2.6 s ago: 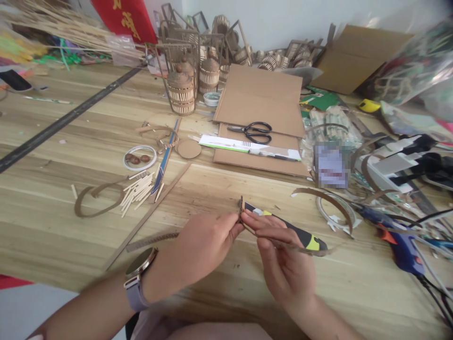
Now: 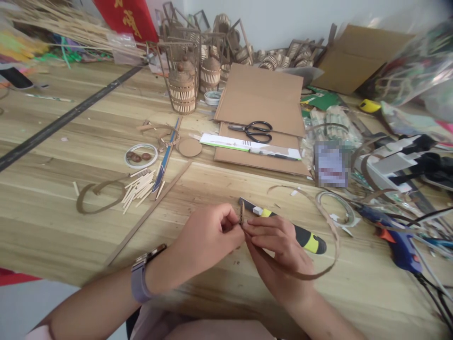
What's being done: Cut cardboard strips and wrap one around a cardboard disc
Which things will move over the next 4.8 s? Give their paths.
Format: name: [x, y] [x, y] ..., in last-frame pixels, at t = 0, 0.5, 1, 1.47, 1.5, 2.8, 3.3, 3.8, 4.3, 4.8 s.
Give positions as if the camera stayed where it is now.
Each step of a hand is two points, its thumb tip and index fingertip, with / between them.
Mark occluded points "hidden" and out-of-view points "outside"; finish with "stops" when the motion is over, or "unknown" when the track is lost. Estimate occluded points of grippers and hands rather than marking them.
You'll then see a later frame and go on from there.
curved corrugated cardboard strip: [242, 212] [175, 244] [174, 241] [246, 211] [246, 211] [175, 242] [176, 224] [234, 181] [211, 181] [195, 189]
thin curled brown paper strip: [336, 246] [349, 228] [329, 207] [339, 220] [335, 217] [341, 222] [306, 223] [288, 195] [288, 190] [280, 207]
left hand: [237, 233]/[236, 236] [237, 231]/[233, 236] [243, 227]/[235, 237] [239, 221]/[238, 238] [238, 221]/[238, 237] [241, 226]/[236, 243] [240, 239]/[235, 254] [252, 218]/[252, 218] [250, 209]/[237, 220] [252, 212]/[237, 223]
right hand: [248, 235]/[249, 245] [251, 232]/[261, 240] [258, 228]/[254, 225] [253, 230]/[251, 231] [253, 230]/[251, 231] [254, 233]/[252, 234] [253, 230]/[245, 222] [264, 217]/[258, 225] [247, 229]/[244, 231] [244, 232]/[240, 235]

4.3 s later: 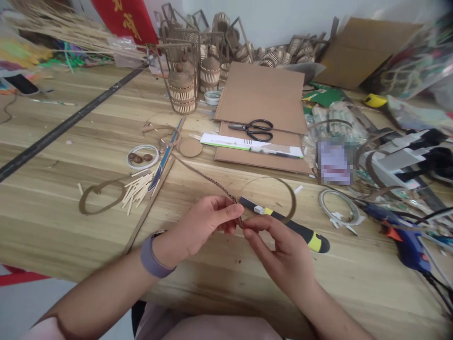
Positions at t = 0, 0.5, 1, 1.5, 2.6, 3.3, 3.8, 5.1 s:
curved corrugated cardboard strip: [211, 180] [195, 188] [182, 190] [178, 199] [193, 189] [209, 177] [223, 172] [221, 182]
thin curled brown paper strip: [289, 189] [281, 206] [273, 200] [274, 201] [284, 206] [299, 228] [302, 239] [333, 235]
left hand: [250, 208]/[238, 219] [252, 211]/[238, 222] [246, 214]/[238, 219] [244, 219]/[240, 225] [245, 217]/[246, 219] [242, 228]/[243, 235] [237, 228]/[238, 229] [234, 220]/[232, 228]
right hand: [247, 228]/[245, 230] [245, 231]/[241, 234] [244, 227]/[239, 234] [242, 229]/[235, 235] [250, 225]/[249, 235] [251, 226]/[251, 236] [249, 224]/[247, 230] [252, 220]/[253, 224]

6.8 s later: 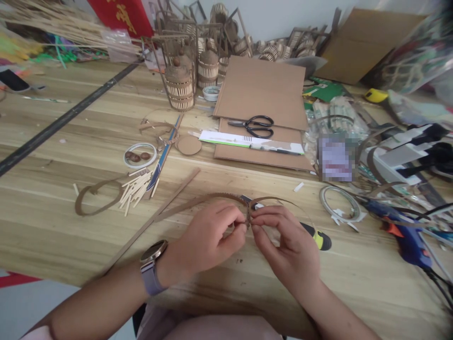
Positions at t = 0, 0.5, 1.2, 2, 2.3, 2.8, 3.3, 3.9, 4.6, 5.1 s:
curved corrugated cardboard strip: [209, 196] [206, 196] [209, 201] [209, 200] [212, 197] [213, 195] [229, 210] [247, 218] [230, 204] [239, 169]
thin curled brown paper strip: [304, 212] [299, 206] [312, 215] [324, 231] [332, 247] [330, 244] [330, 215] [295, 185] [284, 192] [284, 180]
left hand: [243, 226]/[239, 235] [243, 223]/[240, 234] [249, 229]/[249, 235] [241, 228]/[242, 239] [244, 223]/[237, 237] [243, 222]/[240, 237] [248, 230]/[256, 240] [248, 223]/[242, 239] [249, 226]/[250, 241] [243, 221]/[244, 229]
right hand: [258, 223]/[254, 226] [255, 225]/[250, 226] [263, 226]/[260, 232] [265, 225]/[262, 231] [260, 226]/[257, 231] [255, 226]/[251, 227] [269, 225]/[269, 225] [254, 229]/[252, 227] [274, 215]/[274, 217] [298, 201]/[264, 201]

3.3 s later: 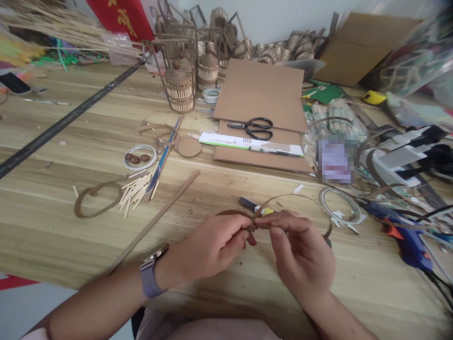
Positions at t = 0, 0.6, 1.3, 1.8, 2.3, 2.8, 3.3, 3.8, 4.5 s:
curved corrugated cardboard strip: [228, 212] [246, 220] [229, 206] [238, 171] [243, 171] [236, 174] [238, 173] [241, 175] [245, 179]
thin curled brown paper strip: [328, 217] [293, 187] [283, 195] [283, 183] [279, 186] [300, 214] [318, 278] [310, 277] [316, 277]
left hand: [247, 232]/[255, 242] [247, 225]/[241, 242] [248, 228]/[249, 243] [242, 224]/[243, 231] [240, 218]/[239, 227] [240, 220]/[237, 230] [239, 220]/[237, 236] [249, 218]/[241, 240] [240, 214]/[235, 238]
right hand: [268, 227]/[268, 228] [253, 231]/[251, 229] [272, 217]/[273, 219] [297, 203]/[263, 203] [265, 211]/[263, 208] [254, 223]/[250, 215] [254, 230]/[252, 233] [254, 234]/[253, 244] [250, 244]/[252, 255]

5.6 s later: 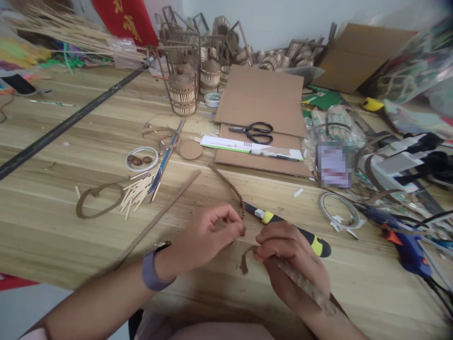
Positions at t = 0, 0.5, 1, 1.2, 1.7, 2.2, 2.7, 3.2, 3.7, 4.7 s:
curved corrugated cardboard strip: [236, 192] [232, 188] [234, 187] [236, 185] [249, 167] [266, 160] [241, 140] stops
thin curled brown paper strip: [322, 300] outside outside [368, 124] hidden hidden hidden hidden hidden hidden
long straight cardboard strip: [158, 218] [158, 218] [158, 218] [158, 218] [158, 218] [158, 218] [167, 216] [273, 211] [279, 205] [223, 178]
left hand: [242, 224]/[242, 235] [232, 224]/[236, 211] [224, 233]/[233, 241] [226, 231]/[234, 240] [230, 213]/[241, 210] [202, 225]/[218, 216] [171, 212]/[174, 214] [242, 221]/[238, 232] [248, 238]/[244, 249] [238, 208]/[231, 216]
right hand: [259, 246]/[256, 254] [336, 215]/[325, 209] outside [346, 144]/[350, 143] [272, 170]/[269, 186] [268, 140]/[261, 157] [235, 183]/[237, 188] [274, 199]/[265, 196] [272, 205]/[261, 193] [232, 235]/[229, 240]

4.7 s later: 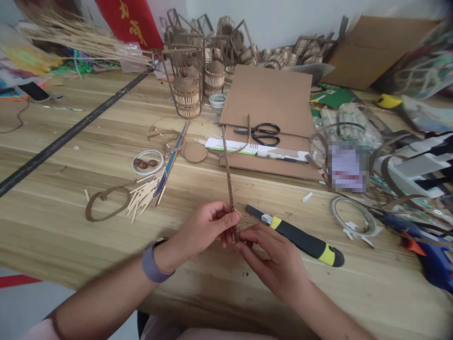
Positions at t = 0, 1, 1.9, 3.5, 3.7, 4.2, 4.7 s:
long straight cardboard strip: [229, 184] [229, 178] [218, 178] [179, 192] [167, 190] [125, 201] [134, 213]
black scissors: [259, 133] [259, 133] [259, 133] [303, 137] [276, 217] [259, 250] [260, 251]
left hand: [245, 214]/[237, 222] [247, 223]/[240, 231] [246, 230]/[237, 229] [229, 206]/[223, 203] [223, 200]/[217, 198] [226, 201]/[218, 198] [230, 210]/[225, 208]
right hand: [238, 242]/[235, 247] [248, 235]/[242, 236] [251, 235]/[247, 243] [295, 137]/[297, 140] [267, 211]/[256, 197] [269, 226]/[231, 239] [266, 227]/[230, 241]

